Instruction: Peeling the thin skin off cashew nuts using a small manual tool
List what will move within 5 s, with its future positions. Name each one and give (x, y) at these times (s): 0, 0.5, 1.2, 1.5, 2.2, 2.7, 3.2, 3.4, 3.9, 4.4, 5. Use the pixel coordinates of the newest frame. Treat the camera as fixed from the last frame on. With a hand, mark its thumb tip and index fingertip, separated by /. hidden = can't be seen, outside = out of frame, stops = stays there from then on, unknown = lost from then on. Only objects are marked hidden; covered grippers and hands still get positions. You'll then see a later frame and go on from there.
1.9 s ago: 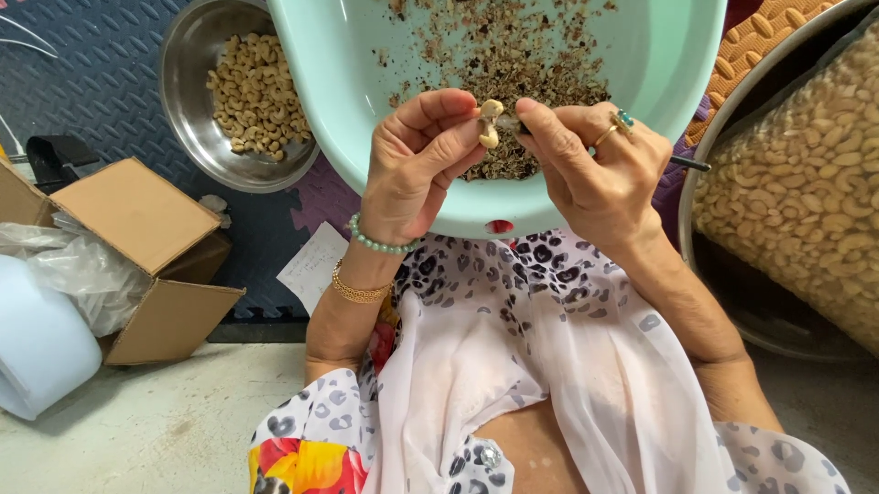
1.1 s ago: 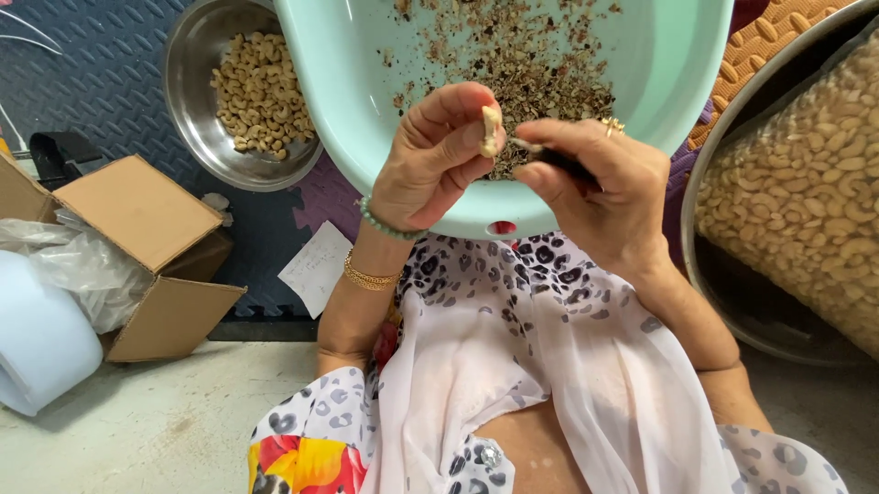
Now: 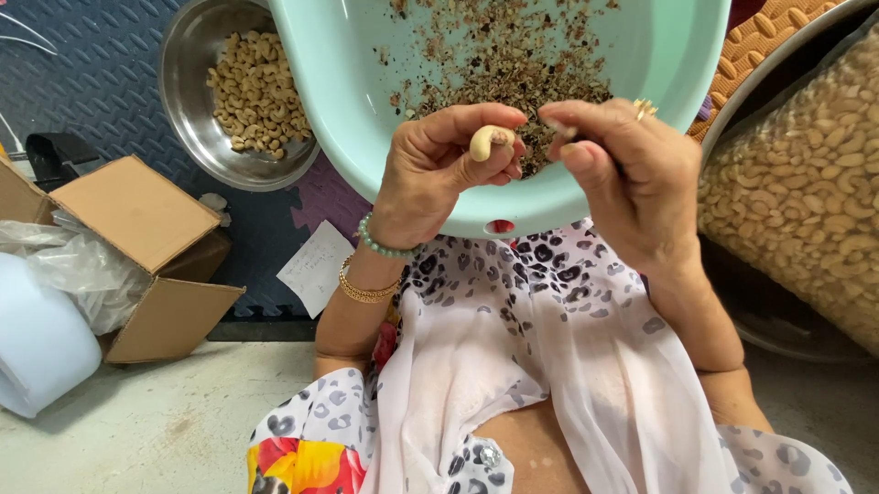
small black-handled peeling knife: (580, 137) (569, 142) (545, 137) (540, 147) (535, 147) (545, 123) (530, 145) (529, 146) (531, 109) (530, 151) (516, 142)
pale cashew nut: (489, 139) (524, 143) (494, 117) (493, 114) (501, 126) (499, 137) (493, 126) (492, 126) (496, 147) (490, 138) (482, 144)
left hand: (502, 163)/(510, 112) (505, 171)/(522, 113) (488, 149)/(490, 101) (488, 153)/(486, 97) (489, 159)/(492, 108) (493, 165)/(490, 115) (491, 159)/(480, 113) (490, 160)/(479, 117) (489, 172)/(480, 133) (475, 163)/(482, 119) (470, 170)/(476, 130)
right hand: (552, 153)/(549, 110) (532, 145)/(547, 117) (545, 143)/(537, 111) (541, 155)/(528, 126) (536, 150)/(529, 127) (552, 122)/(551, 100) (530, 150)/(525, 126) (528, 151)/(524, 127) (532, 117)/(531, 94) (526, 161)/(519, 137) (520, 139)/(522, 118)

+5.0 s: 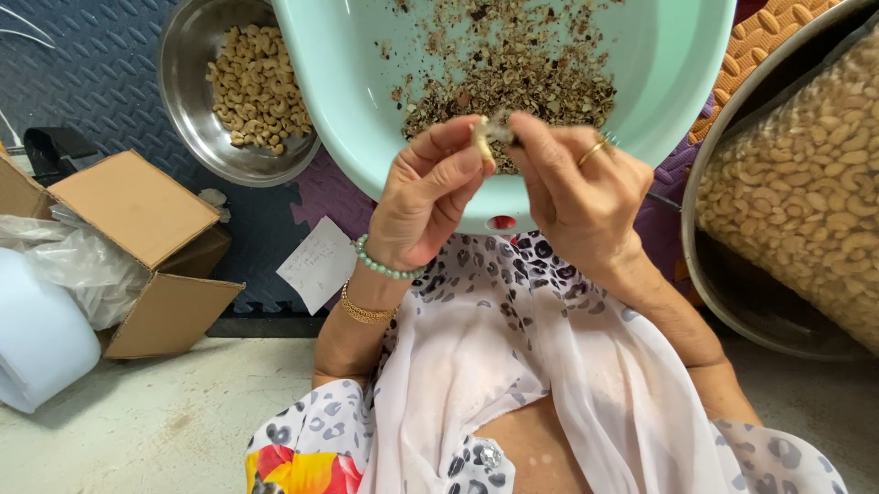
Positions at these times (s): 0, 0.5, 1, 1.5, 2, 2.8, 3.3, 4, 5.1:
small black-handled peeling knife: (516, 137) (590, 95) (579, 98) (566, 104) (572, 98) (559, 111) (613, 93) (611, 67) (555, 122)
pale cashew nut: (482, 140) (253, 116) hidden hidden hidden hidden hidden hidden hidden
cashew nut with skin traces: hidden hidden hidden hidden hidden hidden hidden (552, 67) (509, 93)
small dark cashew fragment: hidden hidden hidden hidden (478, 89) (515, 129) hidden hidden hidden
left hand: (470, 167)/(476, 125) (267, 131)/(246, 108) (446, 96)/(458, 83) (461, 98)/(468, 83) (471, 97)/(477, 81) (500, 138)/(508, 110) (470, 75)/(484, 66) (544, 85)/(546, 75) (503, 120)/(495, 93)
right hand: (521, 135)/(523, 113) (579, 102)/(578, 80) (571, 106)/(570, 87) (546, 120)/(552, 89) (549, 121)/(553, 91) (535, 141)/(533, 121) (579, 123)/(576, 94) (572, 87)/(580, 49) (552, 127)/(549, 97)

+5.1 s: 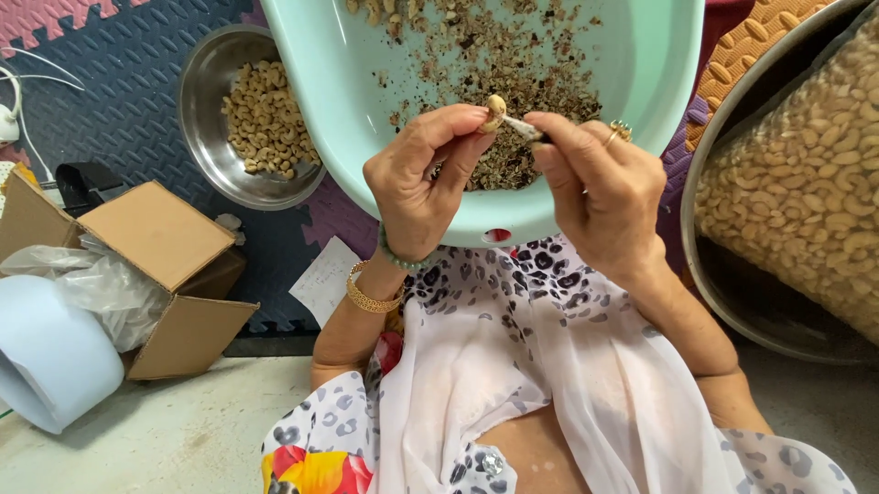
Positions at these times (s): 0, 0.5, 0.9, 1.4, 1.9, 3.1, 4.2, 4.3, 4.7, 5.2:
small black-handled peeling knife: (541, 137) (534, 140) (534, 141) (545, 114) (529, 140) (526, 137) (561, 138) (555, 148) (544, 153) (535, 169)
cashew nut with skin traces: (494, 113) (499, 113) (500, 114) (503, 126) (491, 108) (488, 115) (491, 139) (495, 139) (490, 144) (492, 154)
left hand: (491, 137)/(480, 113) (494, 140)/(483, 116) (496, 143)/(486, 119) (497, 153)/(489, 128) (487, 137)/(476, 113) (485, 141)/(474, 117) (476, 158)/(480, 112) (479, 157)/(482, 114) (470, 158)/(479, 116) (492, 186)/(494, 130)
right hand: (539, 142)/(533, 115) (530, 148)/(527, 122) (526, 147)/(525, 123) (538, 122)/(534, 99) (523, 144)/(520, 123) (522, 141)/(520, 121) (517, 162)/(520, 137) (509, 162)/(513, 139) (536, 170)/(523, 147) (536, 183)/(524, 162)

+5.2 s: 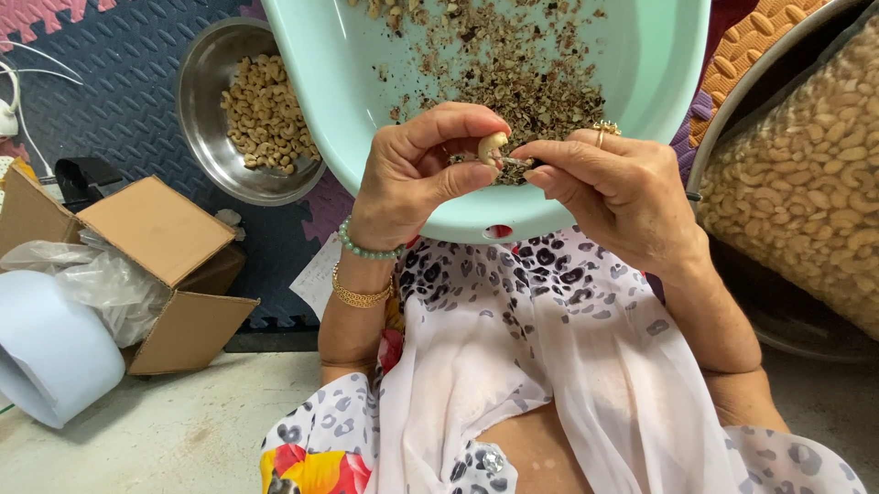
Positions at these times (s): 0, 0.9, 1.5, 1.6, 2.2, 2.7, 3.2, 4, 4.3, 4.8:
small black-handled peeling knife: (534, 163) (520, 162) (543, 143) (546, 141) (536, 174) (534, 176) (527, 167) (522, 165) (519, 160) (519, 149)
left hand: (490, 181)/(493, 123) (489, 176)/(483, 129) (493, 182)/(496, 138) (502, 182)/(498, 137) (496, 180)/(494, 133) (499, 187)/(495, 142) (490, 182)/(490, 138) (481, 172)/(477, 126) (481, 173)/(474, 126) (470, 167)/(476, 120)
right hand: (536, 178)/(523, 156) (521, 156)/(518, 135) (511, 160)/(524, 144) (510, 156)/(523, 143) (536, 188)/(523, 165) (532, 183)/(525, 165) (527, 170)/(518, 153) (514, 170)/(510, 152) (517, 153)/(516, 135) (516, 139)/(516, 122)

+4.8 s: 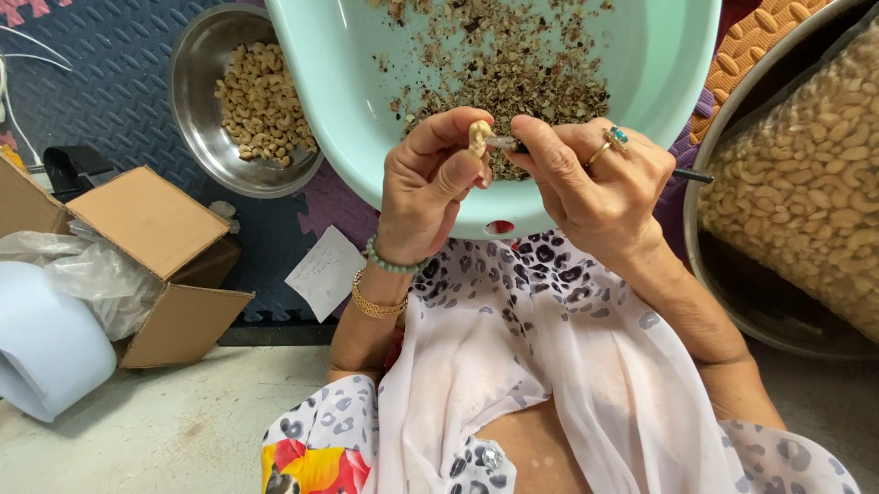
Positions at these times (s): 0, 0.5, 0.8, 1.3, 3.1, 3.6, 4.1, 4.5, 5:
small black-handled peeling knife: (522, 145) (529, 142) (525, 148) (517, 141) (545, 101) (549, 98) (572, 86) (578, 83) (584, 95)
cashew nut with skin traces: (478, 139) (480, 130) (474, 123) (474, 120) hidden hidden hidden hidden hidden
cashew nut with brown skin: hidden hidden hidden hidden hidden hidden hidden (510, 73) (525, 126)
left hand: (473, 164)/(478, 116) (471, 158)/(477, 108) (466, 149)/(475, 103) (466, 145)/(478, 103) unknown
right hand: (519, 136)/(519, 118) (519, 151)/(517, 129) (515, 150)/(515, 131) (516, 136)/(519, 118) (545, 108)/(540, 88) (549, 104)/(544, 88) (568, 90)/(559, 74) (536, 103)/(546, 56) (551, 120)/(548, 109)

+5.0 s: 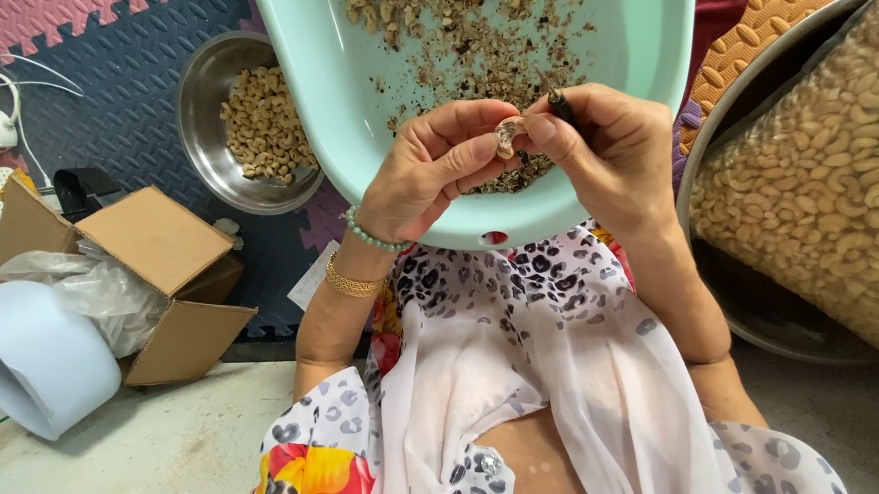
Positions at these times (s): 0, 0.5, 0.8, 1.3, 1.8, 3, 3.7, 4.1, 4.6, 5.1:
small black-handled peeling knife: (562, 106) (538, 139) (529, 149) (532, 157) (532, 159) (521, 161) (514, 150) (512, 153) (508, 148) (505, 139)
cashew nut with brown skin: (508, 136) (492, 127) (491, 128) (486, 132) (494, 147) (480, 141) (474, 129) (476, 133) (473, 134) (469, 127)
left hand: (487, 151)/(506, 107) (468, 138)/(489, 94) (467, 139)/(486, 96) (469, 150)/(477, 100) (485, 176)/(489, 121) (480, 169)/(480, 120) (471, 158)/(470, 109) (468, 160)/(472, 109) (468, 165)/(468, 116) (465, 155)/(466, 113)
right hand: (532, 129)/(529, 119) (528, 150)/(521, 132) (526, 162)/(518, 141) (525, 169)/(517, 149) (528, 170)/(515, 157) (523, 158)/(517, 144) (514, 150)/(515, 136) (514, 161)/(509, 144) (510, 141)/(511, 126) (508, 127)/(507, 115)

